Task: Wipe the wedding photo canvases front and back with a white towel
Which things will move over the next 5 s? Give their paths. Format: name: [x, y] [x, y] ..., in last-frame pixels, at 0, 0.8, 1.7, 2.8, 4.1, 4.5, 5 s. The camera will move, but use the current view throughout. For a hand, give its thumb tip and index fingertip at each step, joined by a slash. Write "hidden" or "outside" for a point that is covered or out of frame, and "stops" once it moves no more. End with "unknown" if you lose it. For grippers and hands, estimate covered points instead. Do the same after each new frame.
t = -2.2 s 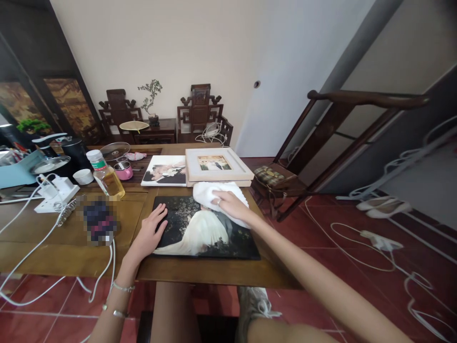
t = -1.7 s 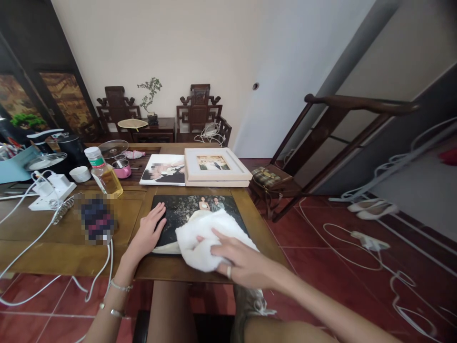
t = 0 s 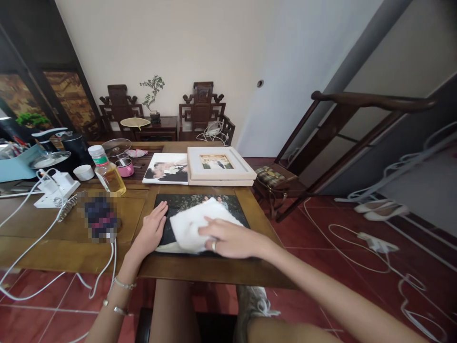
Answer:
white towel: [201, 224] [202, 215] [230, 200] [233, 200] [240, 242] [234, 197] [244, 245]
right hand: [209, 240]/[207, 248] [200, 231]/[201, 236] [227, 204]/[228, 209] [231, 213]/[229, 217] [250, 271]/[245, 274] [231, 203]/[232, 209] [256, 272]/[247, 270]

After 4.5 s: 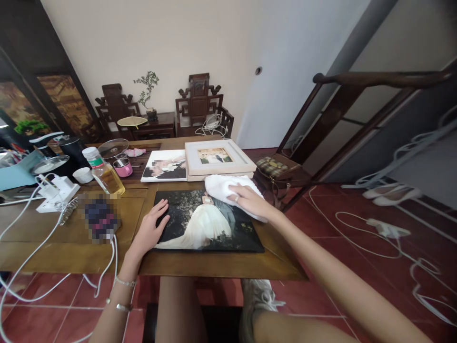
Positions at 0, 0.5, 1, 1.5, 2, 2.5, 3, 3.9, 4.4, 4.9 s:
white towel: [231, 191] [243, 239] [226, 195] [221, 216] [212, 231] [204, 190] [203, 213] [202, 203] [197, 194] [234, 230]
right hand: [229, 198]/[231, 203] [255, 265]/[248, 265] [222, 207]/[222, 212] [222, 232]/[222, 239] [213, 253]/[203, 255] [195, 202]/[189, 202] [201, 235]/[193, 232] [194, 211]/[192, 215] [190, 198]/[188, 202] [239, 256]/[235, 260]

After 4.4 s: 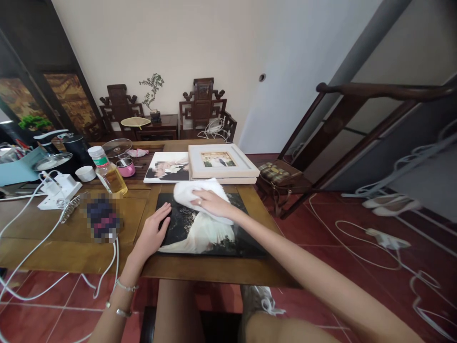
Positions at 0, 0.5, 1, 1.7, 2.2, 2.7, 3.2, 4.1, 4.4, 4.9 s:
white towel: [201, 196] [238, 234] [233, 196] [232, 213] [226, 240] [211, 192] [202, 222] [212, 203] [191, 216] [203, 196]
left hand: [171, 217]/[175, 207] [170, 216]/[173, 205] [170, 218]/[174, 205] [170, 218]/[173, 206] [169, 217]/[174, 206] [169, 218]/[173, 206] [169, 218]/[174, 206] [169, 217]/[173, 206] [158, 210]/[164, 197] [170, 217]/[172, 207]
right hand: [194, 200]/[192, 204] [243, 261]/[238, 265] [228, 199]/[227, 204] [240, 227]/[235, 227] [233, 265]/[227, 273] [201, 202]/[197, 206] [208, 240]/[203, 244] [205, 212]/[202, 216] [184, 239]/[176, 239] [189, 198]/[188, 202]

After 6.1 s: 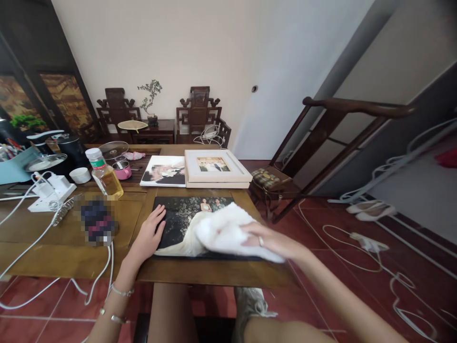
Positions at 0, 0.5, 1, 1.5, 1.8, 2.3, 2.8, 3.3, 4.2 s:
white towel: hidden [234, 225] [231, 204] [234, 252] [219, 205] [205, 250] [208, 199] [205, 211] [201, 202]

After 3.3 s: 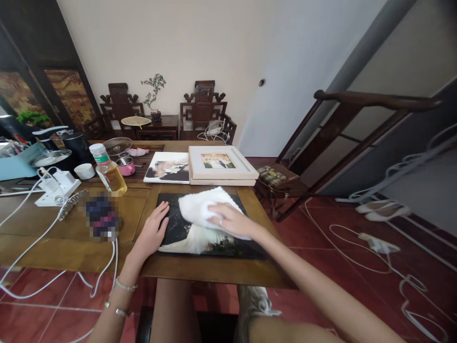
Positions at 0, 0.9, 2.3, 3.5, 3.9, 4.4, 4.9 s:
white towel: [210, 209] [206, 199] [233, 203] [226, 216] [221, 219] [213, 219] [210, 200]
right hand: [208, 218]/[212, 225] [193, 199]/[194, 206] [232, 207]/[233, 213] [222, 227]/[228, 234] [220, 228]/[228, 234] [208, 239]/[209, 245] [200, 205]/[200, 210]

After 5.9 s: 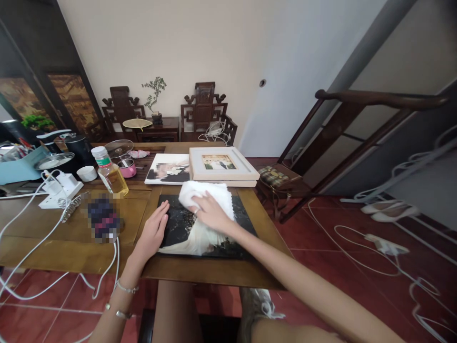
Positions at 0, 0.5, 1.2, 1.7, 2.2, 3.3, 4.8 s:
white towel: [207, 200] [219, 214] [203, 214] [358, 145] [316, 203] [243, 220] [235, 214]
dark wedding photo canvas with white back and stand: [208, 226] [208, 226] [207, 229] [286, 187] [222, 221] [206, 227] [209, 225]
left hand: [167, 216]/[171, 204] [168, 218]/[171, 206] [101, 197]/[134, 166] [180, 219]/[175, 209] [163, 216]/[168, 214] [170, 218]/[159, 215] [170, 219]/[172, 209]
right hand: [191, 208]/[189, 211] [219, 226]/[219, 233] [189, 272]/[182, 246] [299, 194]/[328, 192] [314, 201]/[315, 193] [254, 246]/[233, 242] [243, 236]/[224, 232]

